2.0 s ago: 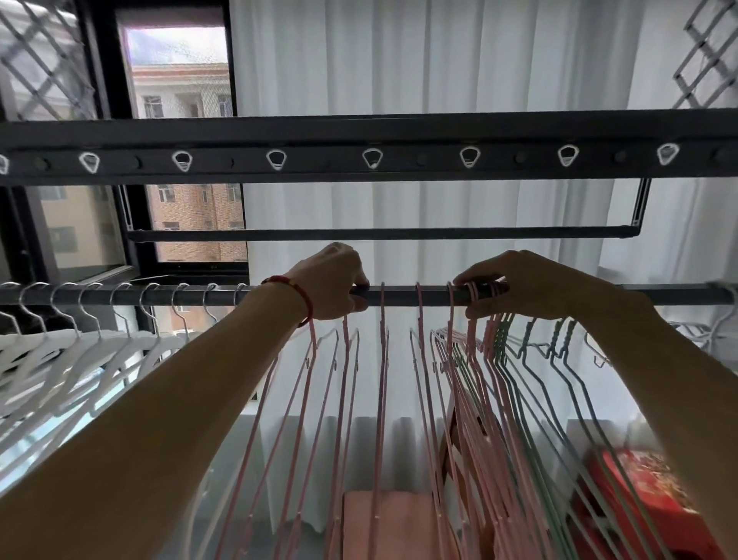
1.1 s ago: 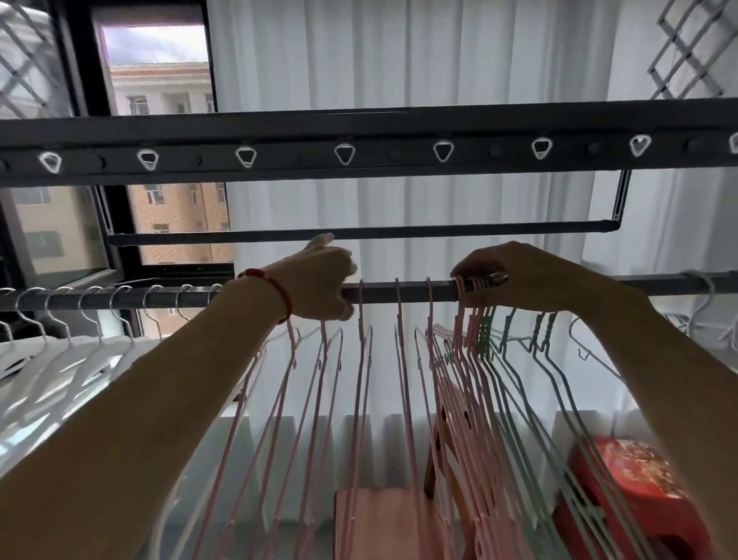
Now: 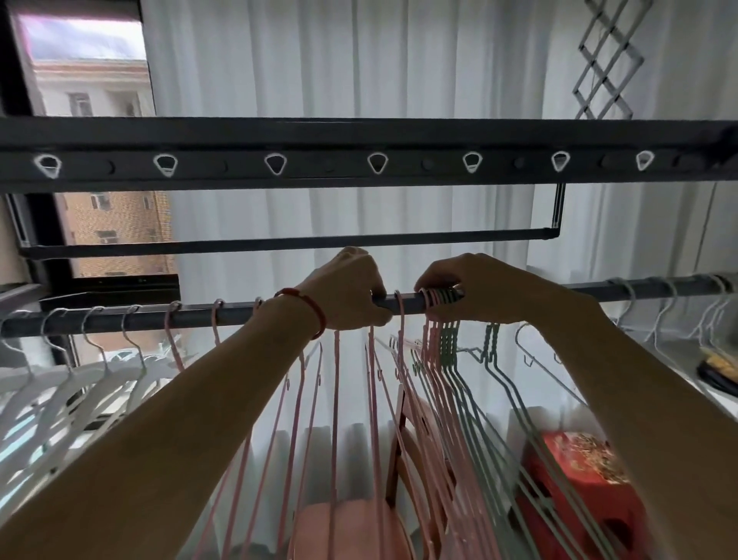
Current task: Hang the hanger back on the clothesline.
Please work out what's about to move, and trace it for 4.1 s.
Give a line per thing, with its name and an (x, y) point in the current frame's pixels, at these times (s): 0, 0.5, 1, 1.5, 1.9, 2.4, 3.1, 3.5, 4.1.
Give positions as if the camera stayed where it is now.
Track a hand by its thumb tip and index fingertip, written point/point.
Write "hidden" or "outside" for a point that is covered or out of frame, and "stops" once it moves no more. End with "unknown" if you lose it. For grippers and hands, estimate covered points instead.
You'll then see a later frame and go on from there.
bunch of pink hangers: (450, 445) (455, 447) (453, 454) (456, 433) (481, 429) (486, 437) (510, 442) (524, 442) (509, 431)
bunch of green hangers: (484, 439) (487, 447) (488, 454) (484, 430) (504, 426) (510, 431) (536, 434) (552, 433) (534, 430)
left hand: (393, 307)/(382, 298) (387, 308)/(379, 302) (386, 317)/(376, 299) (419, 309)/(421, 297) (423, 308)/(419, 295) (423, 307)/(417, 295) (425, 308)/(420, 294) (429, 307)/(425, 293) (481, 302)/(475, 279)
right hand: (428, 313)/(418, 293) (430, 314)/(419, 291) (429, 322)/(425, 294) (437, 316)/(434, 291) (455, 317)/(449, 293) (464, 316)/(455, 294) (488, 316)/(472, 288) (500, 316)/(483, 289) (503, 313)/(487, 282)

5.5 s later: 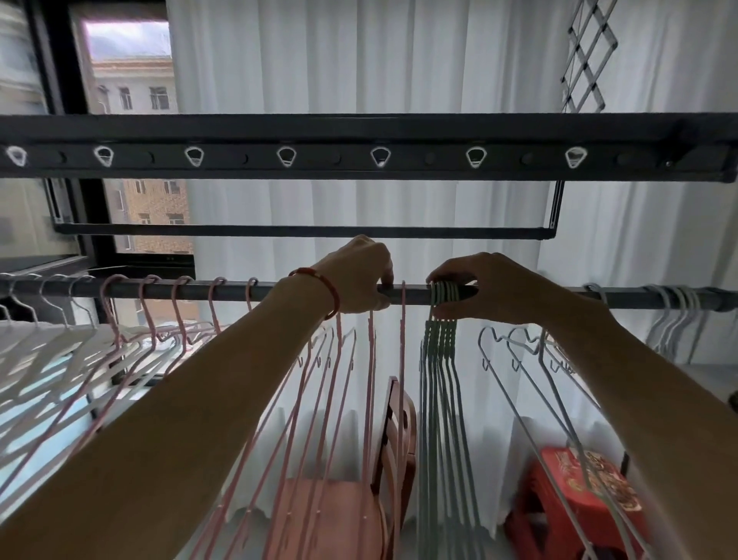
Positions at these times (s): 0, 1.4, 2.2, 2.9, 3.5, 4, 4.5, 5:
bunch of green hangers: (445, 430) (475, 431) (507, 434) (524, 434) (538, 440) (540, 440) (559, 436) (556, 436)
left hand: (392, 293)/(389, 283) (389, 295)/(388, 283) (390, 295)/(390, 282) (388, 296)/(387, 283) (385, 297)/(387, 282) (460, 300)/(444, 267) (478, 297)/(461, 301) (475, 298)/(465, 294)
right hand: (434, 311)/(428, 279) (464, 313)/(452, 275) (490, 315)/(476, 281) (506, 316)/(491, 278) (514, 316)/(498, 276) (524, 317)/(508, 274) (539, 318)/(522, 273) (537, 318)/(521, 274)

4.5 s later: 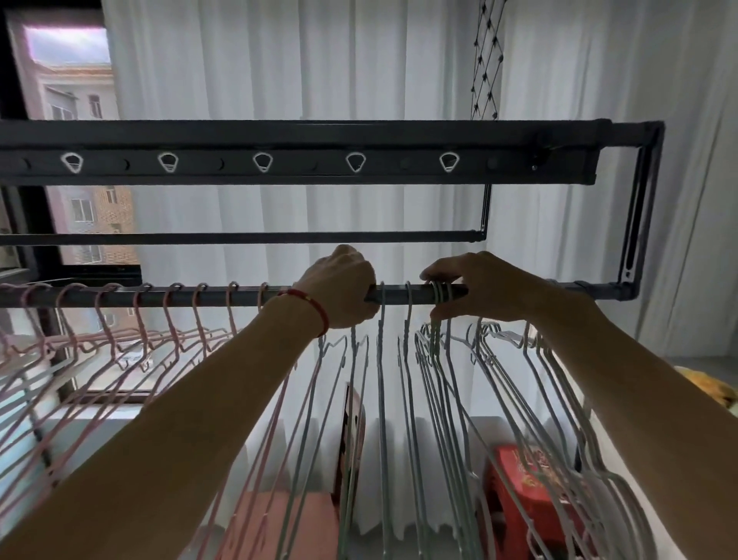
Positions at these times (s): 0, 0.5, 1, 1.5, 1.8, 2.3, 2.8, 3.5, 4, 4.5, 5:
bunch of green hangers: (444, 430) (441, 431) (438, 430) (446, 435) (462, 442) stops
bunch of grey hangers: (530, 427) (530, 427) (530, 427) (530, 427) (526, 428) (523, 430) (523, 426) (531, 430) (531, 432) (537, 431) (547, 433)
right hand: (432, 316)/(422, 273) (431, 316)/(421, 274) (426, 316)/(416, 274) (441, 317)/(431, 275) (451, 316)/(441, 274) (424, 318)/(420, 282) (448, 319)/(446, 282) (460, 320)/(455, 288) (474, 320)/(466, 288) (485, 320)/(480, 292) (500, 321)/(488, 286)

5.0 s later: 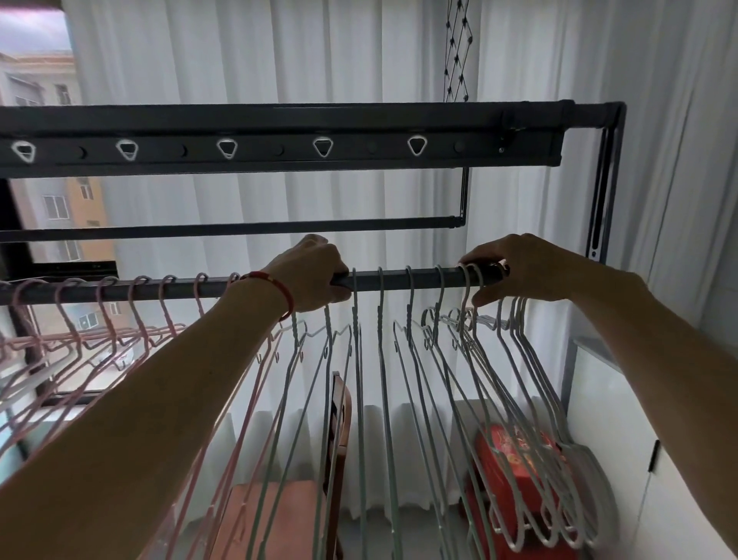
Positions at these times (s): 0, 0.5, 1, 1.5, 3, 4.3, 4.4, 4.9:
bunch of grey hangers: (521, 410) (526, 413) (531, 414) (529, 405) (562, 391) (568, 395) (569, 395) (547, 400)
left hand: (345, 290)/(336, 298) (345, 291)/(337, 296) (336, 293)/(330, 295) (455, 276)/(454, 232) (496, 282)/(484, 276) (492, 282)/(478, 272) (492, 282)/(478, 272) (484, 294)/(466, 278)
right hand: (471, 303)/(460, 269) (478, 304)/(471, 271) (483, 302)/(479, 269) (515, 298)/(505, 246) (528, 292)/(517, 268) (552, 303)/(528, 261) (552, 304)/(538, 270) (557, 277)/(538, 233)

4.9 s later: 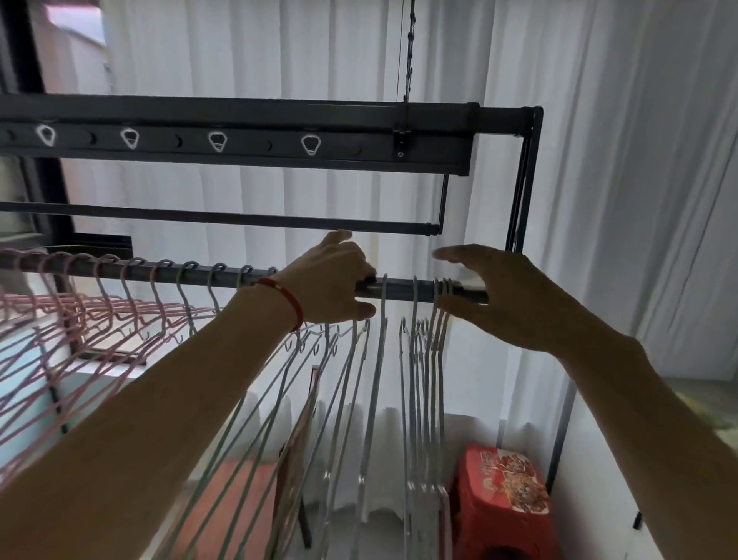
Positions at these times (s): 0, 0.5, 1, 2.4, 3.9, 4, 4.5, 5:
left hand: (375, 306)/(368, 287) (174, 353)/(186, 316) outside outside outside outside outside outside
right hand: (434, 297)/(431, 247) (225, 373)/(214, 300) outside outside outside outside outside outside

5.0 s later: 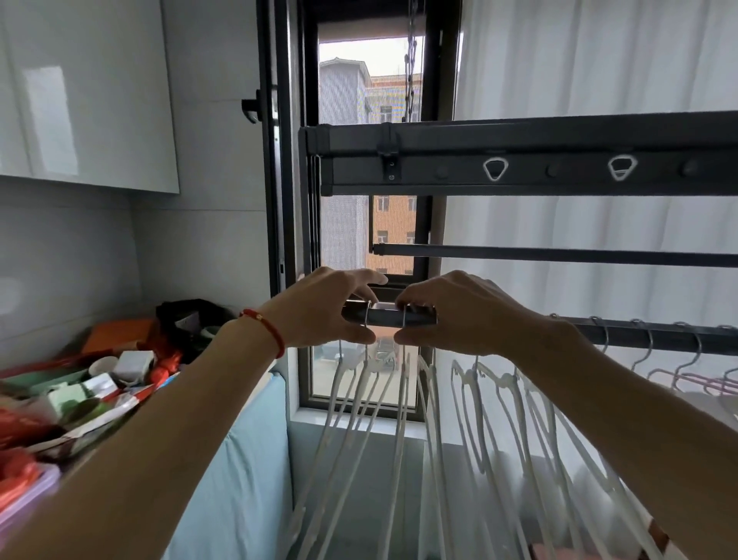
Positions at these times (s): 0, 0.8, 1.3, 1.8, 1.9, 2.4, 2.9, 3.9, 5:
white plastic hanger: (398, 445) (435, 459) (424, 454) (425, 452) (418, 452) (429, 458) stops
white plastic hanger: (436, 445) (436, 445) (436, 445) (483, 457) (475, 457) (468, 460) stops
white plastic hanger: hidden (531, 465) (531, 465) (531, 465) (531, 465) (531, 465) (517, 467) stops
left hand: (376, 336)/(386, 273) (386, 337)/(389, 303) (392, 334)/(397, 294) (423, 325)/(424, 311) (424, 326)/(425, 310) (422, 325)/(423, 312) (422, 327)/(423, 313) (421, 331)/(423, 317) (539, 337)/(525, 329)
right hand: (392, 331)/(402, 311) (424, 340)/(439, 324) (432, 351)/(434, 309) (465, 337)/(470, 324) (460, 336)/(466, 325) (475, 347)/(465, 298) (502, 349)/(510, 331) (534, 357)/(545, 335) (581, 355)/(570, 322)

